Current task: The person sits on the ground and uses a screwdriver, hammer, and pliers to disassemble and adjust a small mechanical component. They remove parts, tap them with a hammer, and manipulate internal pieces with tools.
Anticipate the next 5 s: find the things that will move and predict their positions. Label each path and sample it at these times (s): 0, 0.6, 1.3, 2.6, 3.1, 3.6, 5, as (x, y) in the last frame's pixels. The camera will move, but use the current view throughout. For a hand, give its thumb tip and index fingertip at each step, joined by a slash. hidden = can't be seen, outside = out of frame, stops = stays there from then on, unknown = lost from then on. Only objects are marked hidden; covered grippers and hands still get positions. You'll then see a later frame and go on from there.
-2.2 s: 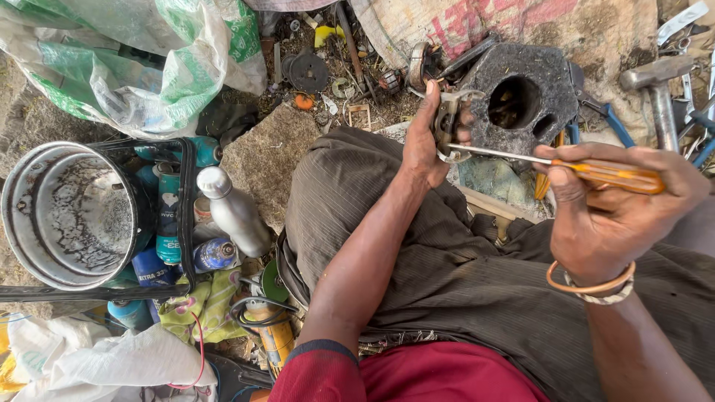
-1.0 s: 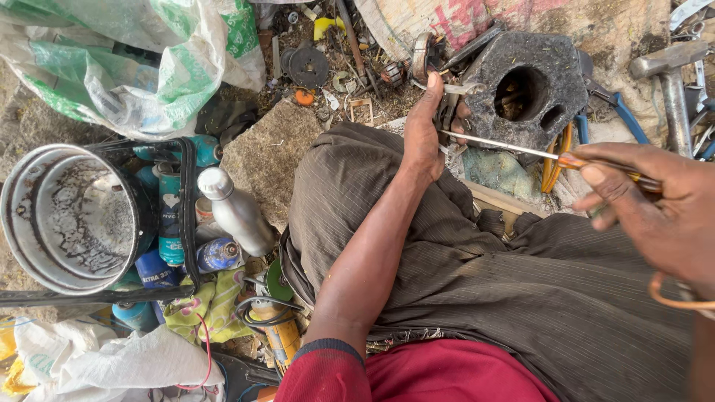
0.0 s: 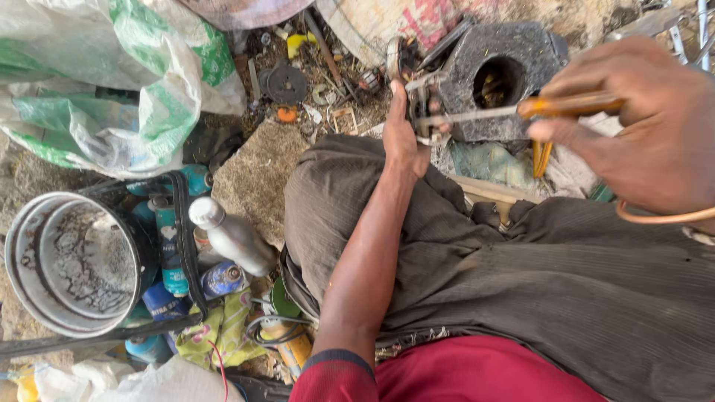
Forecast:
orange-handled screwdriver: (523, 109) (546, 142) (568, 173) (520, 148) (534, 132) (549, 105) (606, 79)
grey metal motor bracket: (421, 108) (422, 113) (416, 108) (417, 108) (430, 110) (443, 113) (119, 65)
left hand: (394, 84)/(431, 90) (394, 85)/(430, 90) (382, 79)/(427, 86) (387, 83)/(429, 86) (397, 84)/(438, 87) (407, 87)/(451, 90) (50, 65)/(27, 22)
right hand: (555, 116)/(549, 75) (445, 182)/(445, 167) (573, 194)/(573, 179) (544, 163)/(562, 148) (554, 143)/(579, 105) (497, 123)/(519, 95) (589, 88)/(579, 83)

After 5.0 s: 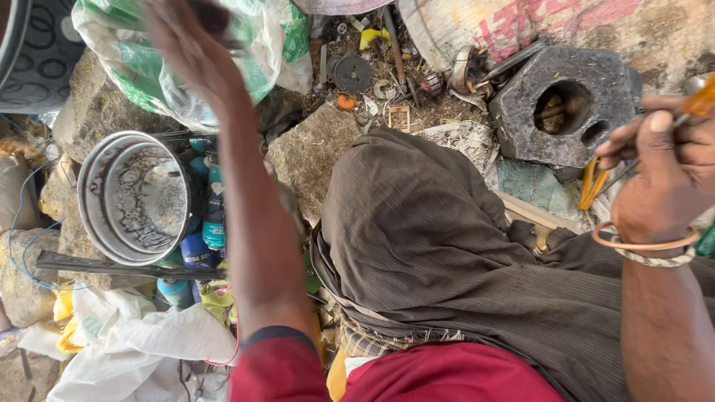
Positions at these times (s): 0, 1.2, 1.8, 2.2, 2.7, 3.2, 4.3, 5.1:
orange-handled screwdriver: (684, 116) (613, 182) (592, 161) (591, 162) (561, 183) (594, 168) (644, 126) (657, 108)
grey metal motor bracket: (214, 25) (490, 121) (497, 122) (496, 123) (498, 111) (488, 113) (508, 128) (526, 133)
left hand: (162, 12)/outside (488, 77)/(507, 94) (481, 76)/(513, 87) (491, 81)/(513, 89) (491, 86)/(509, 102) (483, 87)/(509, 100) (494, 87)/(518, 108) (512, 95)/(537, 115)
right hand: (663, 122)/(653, 116) (628, 211)/(632, 170) (607, 189)/(610, 165) (610, 193)/(611, 168) (575, 194)/(560, 189) (621, 179)/(620, 167) (669, 128)/outside (574, 101)/(610, 73)

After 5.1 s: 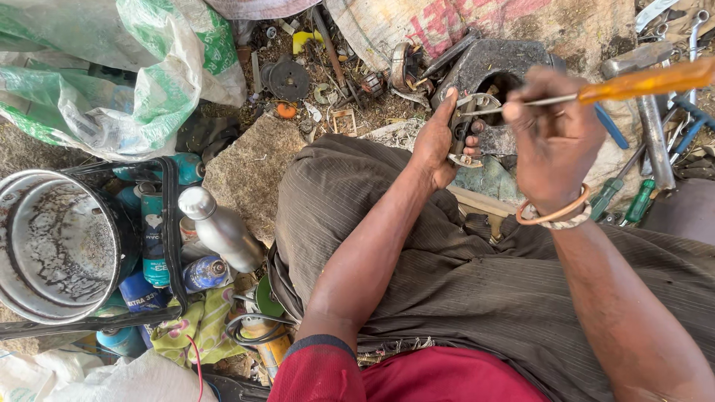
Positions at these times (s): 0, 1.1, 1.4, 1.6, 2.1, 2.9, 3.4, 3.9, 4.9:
orange-handled screwdriver: (583, 96) (599, 98) (626, 147) (609, 135) (603, 172) (568, 131) (570, 132) (537, 170) (522, 170)
grey metal motor bracket: (469, 126) (25, 35) (218, 19) (488, 100) (450, 122) (437, 108) (436, 109) (431, 107) (424, 97)
left hand: (451, 89)/(477, 107) (54, 21)/outside (232, 38)/(226, 14) (483, 132)/(483, 67) (454, 106)/(468, 99) (408, 82)/(434, 83) (409, 82)/(440, 89) (407, 80)/(434, 89) (399, 77)/(432, 82)
right hand: (508, 94)/(538, 64) (618, 83)/(588, 94) (606, 93)/(603, 108) (558, 124)/(550, 137) (531, 161)/(536, 134) (609, 143)/(632, 128) (612, 137)/(613, 121) (565, 180)/(558, 159) (516, 187)/(527, 165)

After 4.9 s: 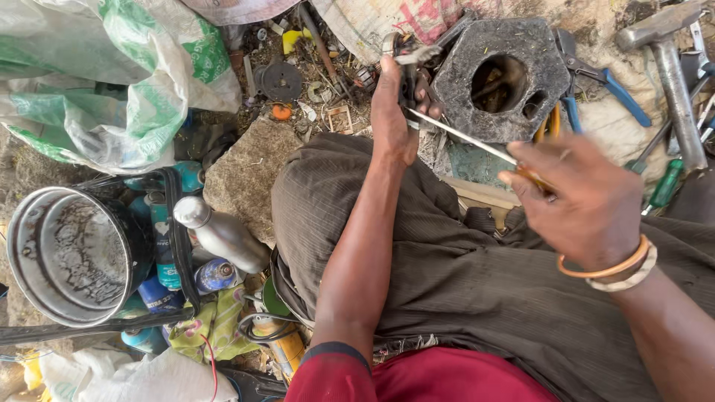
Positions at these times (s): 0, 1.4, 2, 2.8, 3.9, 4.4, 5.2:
orange-handled screwdriver: (505, 157) (547, 79) (508, 103) (245, 20) (640, 167) stops
grey metal motor bracket: (410, 85) (449, 94) (461, 101) hidden (491, 103) (499, 119) (506, 125)
left hand: (380, 66)/(418, 68) (414, 70)/(461, 78) (432, 68)/(472, 82) (451, 74)/(460, 64) (487, 119)/(481, 96) (490, 139)/(493, 99) (501, 139)/(499, 110)
right hand: (506, 175)/(515, 151) (492, 83)/(522, 48) (479, 90)/(479, 87) (292, 36)/(324, 24) (537, 135)/(541, 100) (532, 159)/(530, 118) (518, 161)/(525, 120)

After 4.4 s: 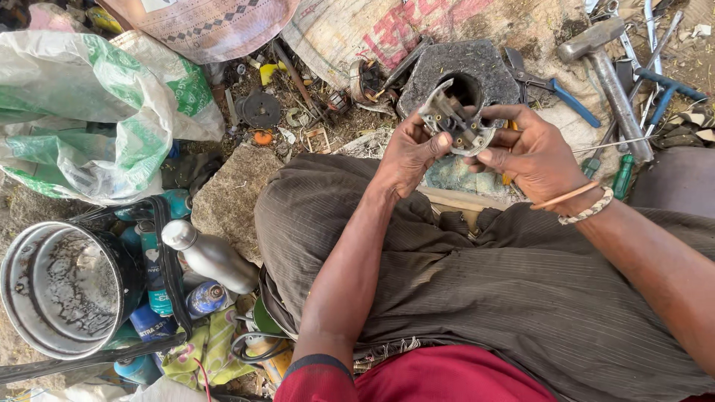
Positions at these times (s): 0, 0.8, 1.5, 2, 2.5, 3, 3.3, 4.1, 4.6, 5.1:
grey metal motor bracket: (456, 121) (463, 126) (468, 124) (444, 122) (437, 118) (443, 96) (423, 109) (425, 108) (433, 90) (431, 92)
steel hammer: (611, 80) (611, 80) (611, 80) (611, 80) (611, 80) (611, 80) (609, 61) (616, 4) (561, 51) (459, 86)
small yellowish-brown plate: (452, 121) hidden hidden (497, 131) (589, 171) (601, 188) stops
left hand: (449, 138)/(450, 104) (460, 139)/(458, 113) (469, 146)/(464, 115) (438, 118)/(435, 103) (426, 113)/(429, 92) (429, 123)/(428, 65) (421, 127)/(421, 87) (400, 117)/(405, 86) (414, 97)/(423, 51) (447, 110)/(412, 58)
right hand: (488, 153)/(483, 118) (476, 156)/(479, 119) (468, 161)/(477, 119) (483, 150)/(479, 135) (573, 163)/(578, 149) (572, 117)/(590, 107) (590, 92)/(620, 81) (614, 37)/(631, 39) (545, 83)/(550, 96) (460, 117)/(473, 130)

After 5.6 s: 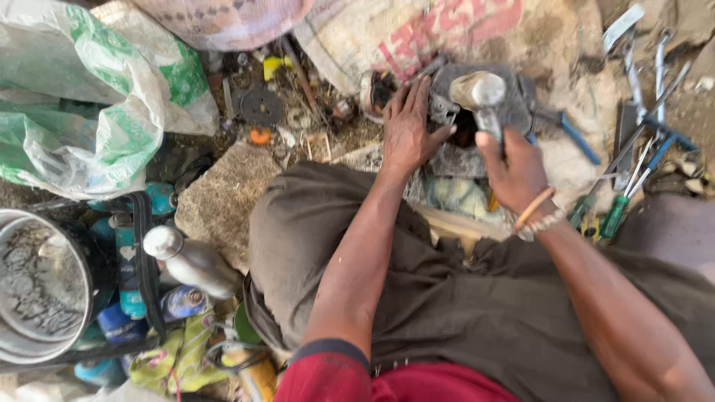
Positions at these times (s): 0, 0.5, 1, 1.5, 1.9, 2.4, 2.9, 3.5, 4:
grey metal motor bracket: (442, 109) (443, 108) (443, 111) (445, 112) (445, 110) (447, 108) (477, 135) (498, 118) (488, 117)
steel hammer: (485, 109) (509, 96) (523, 104) (527, 96) (509, 96) (562, 142) stops
left hand: (454, 126)/(424, 72) (455, 131)/(426, 76) (455, 127)/(425, 73) (458, 127)/(430, 70) (454, 127)/(427, 75) (452, 120)/(438, 78) (459, 161)/(458, 122) unknown
right hand: (480, 134)/(490, 150) (498, 130)/(503, 141) (513, 141)/(515, 143) (508, 134)/(506, 147) (498, 121)/(504, 144) (555, 118)/(585, 98) (471, 126)/(453, 137) (502, 131)/(508, 119) (494, 124)/(506, 98)

